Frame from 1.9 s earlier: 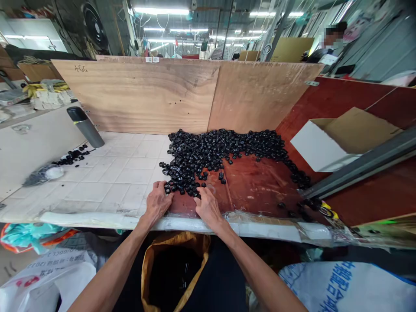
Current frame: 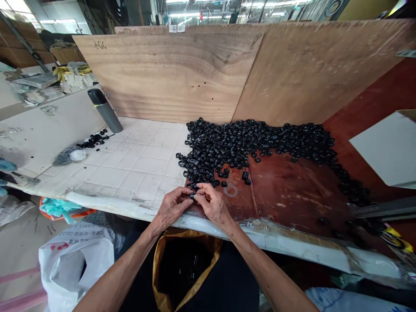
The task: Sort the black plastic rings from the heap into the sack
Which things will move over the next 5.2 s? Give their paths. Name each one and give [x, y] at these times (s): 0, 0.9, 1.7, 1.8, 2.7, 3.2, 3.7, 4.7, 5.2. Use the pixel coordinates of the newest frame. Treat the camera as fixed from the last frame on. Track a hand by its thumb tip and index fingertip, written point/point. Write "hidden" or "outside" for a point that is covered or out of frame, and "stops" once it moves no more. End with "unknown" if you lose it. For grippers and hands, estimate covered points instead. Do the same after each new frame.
black plastic ring: hidden hidden hidden [187, 189] [190, 195] stops
black plastic ring: hidden hidden hidden [203, 195] [195, 194] [196, 189] [195, 194] [194, 194] [196, 189]
left hand: [192, 200]/[193, 194] [192, 200]/[193, 195] [188, 219]/[189, 217] [187, 200]/[187, 195] [191, 199]/[190, 191] [193, 199]/[194, 194] stops
right hand: [197, 196]/[196, 188] [192, 201]/[197, 207] [201, 207]/[200, 209] [203, 199]/[199, 197] [198, 196]/[196, 191] [197, 195]/[197, 188] [197, 195]/[201, 206] [198, 197]/[195, 197] [198, 195]/[196, 189]

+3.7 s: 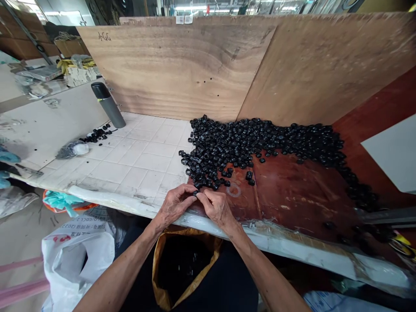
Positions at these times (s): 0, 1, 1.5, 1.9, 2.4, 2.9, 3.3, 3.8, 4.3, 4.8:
black plastic ring: [195, 194] [194, 192] [195, 192] [195, 192] [194, 195] [190, 209] [189, 211] [190, 219] [194, 236] hidden
left hand: [196, 197]/[197, 193] [195, 196]/[196, 192] [196, 196]/[197, 192] [196, 195]/[196, 192] [195, 200]/[197, 197] [188, 213]/[191, 210] [187, 215]/[190, 212] [188, 223]/[192, 220] [184, 244]/[197, 241] [194, 200]/[199, 197]
right hand: [199, 194]/[203, 205] [200, 196]/[197, 196] [201, 194]/[199, 187] [199, 193]/[201, 201] [200, 196]/[198, 199] [195, 211]/[192, 210] [192, 217]/[191, 215] [192, 224]/[193, 223] [193, 232]/[197, 249] [210, 211]/[209, 216]

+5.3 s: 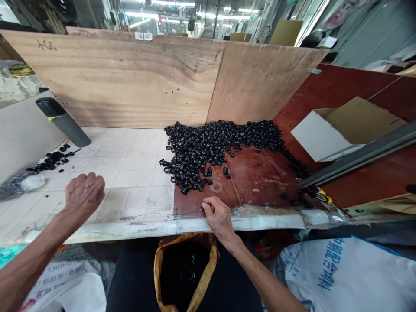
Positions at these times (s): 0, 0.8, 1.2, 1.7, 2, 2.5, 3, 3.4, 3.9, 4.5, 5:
black plastic ring: hidden [183, 196] [183, 198] [185, 199] [184, 200] [184, 200] [181, 200] [180, 212] [182, 253] [182, 250] [137, 212]
black plastic ring: hidden [192, 197] [187, 199] [188, 199] [188, 200] [188, 200] [187, 200] [188, 211] [192, 210] stops
left hand: [111, 183]/[110, 189] [185, 200]/[182, 192] [184, 203]/[184, 194] [186, 203]/[186, 197] [185, 203]/[186, 197] [185, 204]/[186, 197] [183, 204]/[185, 197] [182, 214]/[185, 207] [181, 256]/[189, 245] [182, 254]/[185, 245] [177, 220]/[178, 221]
right hand: [205, 202]/[203, 205] [197, 194]/[197, 191] [189, 201]/[188, 196] [189, 201]/[188, 194] [190, 200]/[189, 204] [189, 201]/[187, 203] [188, 203]/[189, 208] [188, 216]/[185, 211] [187, 238]/[191, 257] [186, 244]/[187, 253] [192, 214]/[191, 209]

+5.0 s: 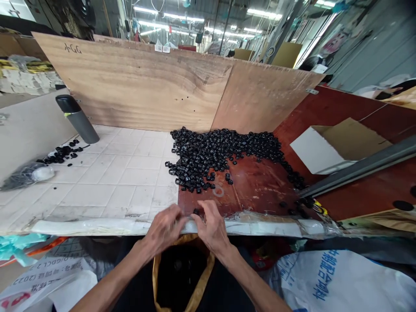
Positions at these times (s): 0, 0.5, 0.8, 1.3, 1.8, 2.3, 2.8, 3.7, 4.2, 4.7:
black plastic ring: [146, 208] [112, 175] [94, 158] hidden hidden hidden hidden hidden hidden hidden
black plastic ring: [196, 211] [196, 208] [196, 207] [197, 204] [192, 199] [189, 200] [190, 201] [189, 207] [188, 221] hidden
black plastic ring: hidden hidden hidden [180, 193] [184, 198] [186, 200] [187, 200] [186, 210] [186, 225] [188, 228]
left hand: [182, 220]/[183, 221] [164, 194]/[169, 195] [141, 173]/[141, 170] [180, 197]/[183, 190] [186, 201]/[185, 195] [188, 203]/[187, 197] [188, 205]/[186, 200] [187, 212]/[187, 208] [189, 229]/[186, 223] [182, 239]/[189, 235]
right hand: [196, 215]/[196, 210] [196, 206]/[194, 210] [197, 204]/[195, 207] [196, 205]/[197, 202] [191, 201]/[191, 196] [190, 202]/[188, 199] [191, 202]/[189, 201] [190, 206]/[190, 210] [193, 223]/[191, 226] [190, 224]/[190, 238]

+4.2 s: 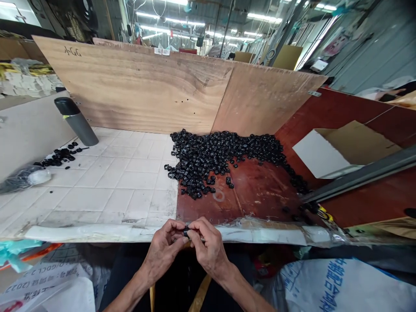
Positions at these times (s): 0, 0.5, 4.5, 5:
heap of black plastic rings: [202, 157] [202, 157] [201, 167] [201, 169]
left hand: [187, 237]/[184, 230] [180, 247]/[188, 243] [185, 135]/[183, 136] [192, 145]/[192, 146]
right hand: [192, 231]/[189, 234] [189, 232]/[189, 246] unknown

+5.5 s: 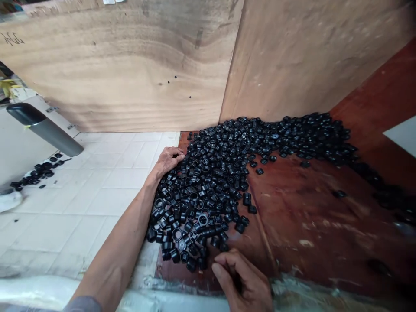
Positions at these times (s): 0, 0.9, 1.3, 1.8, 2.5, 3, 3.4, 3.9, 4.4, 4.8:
heap of black plastic rings: [211, 175] [218, 170] [219, 178] [220, 178] [216, 179] stops
black plastic ring: hidden hidden hidden hidden hidden [150, 280] [167, 278] [169, 285] [178, 285] [179, 287]
black plastic ring: hidden hidden hidden hidden hidden [173, 276] [190, 280] [188, 291] [187, 293] [186, 294]
left hand: [184, 156]/[186, 158] [169, 162]/[171, 163] [165, 267]/[163, 208] [196, 290]/[181, 233] [184, 290]/[188, 280] [159, 277]/[163, 275] [173, 277]/[175, 271] [175, 294]/[178, 279] [176, 296]/[177, 282] [178, 298]/[181, 286]

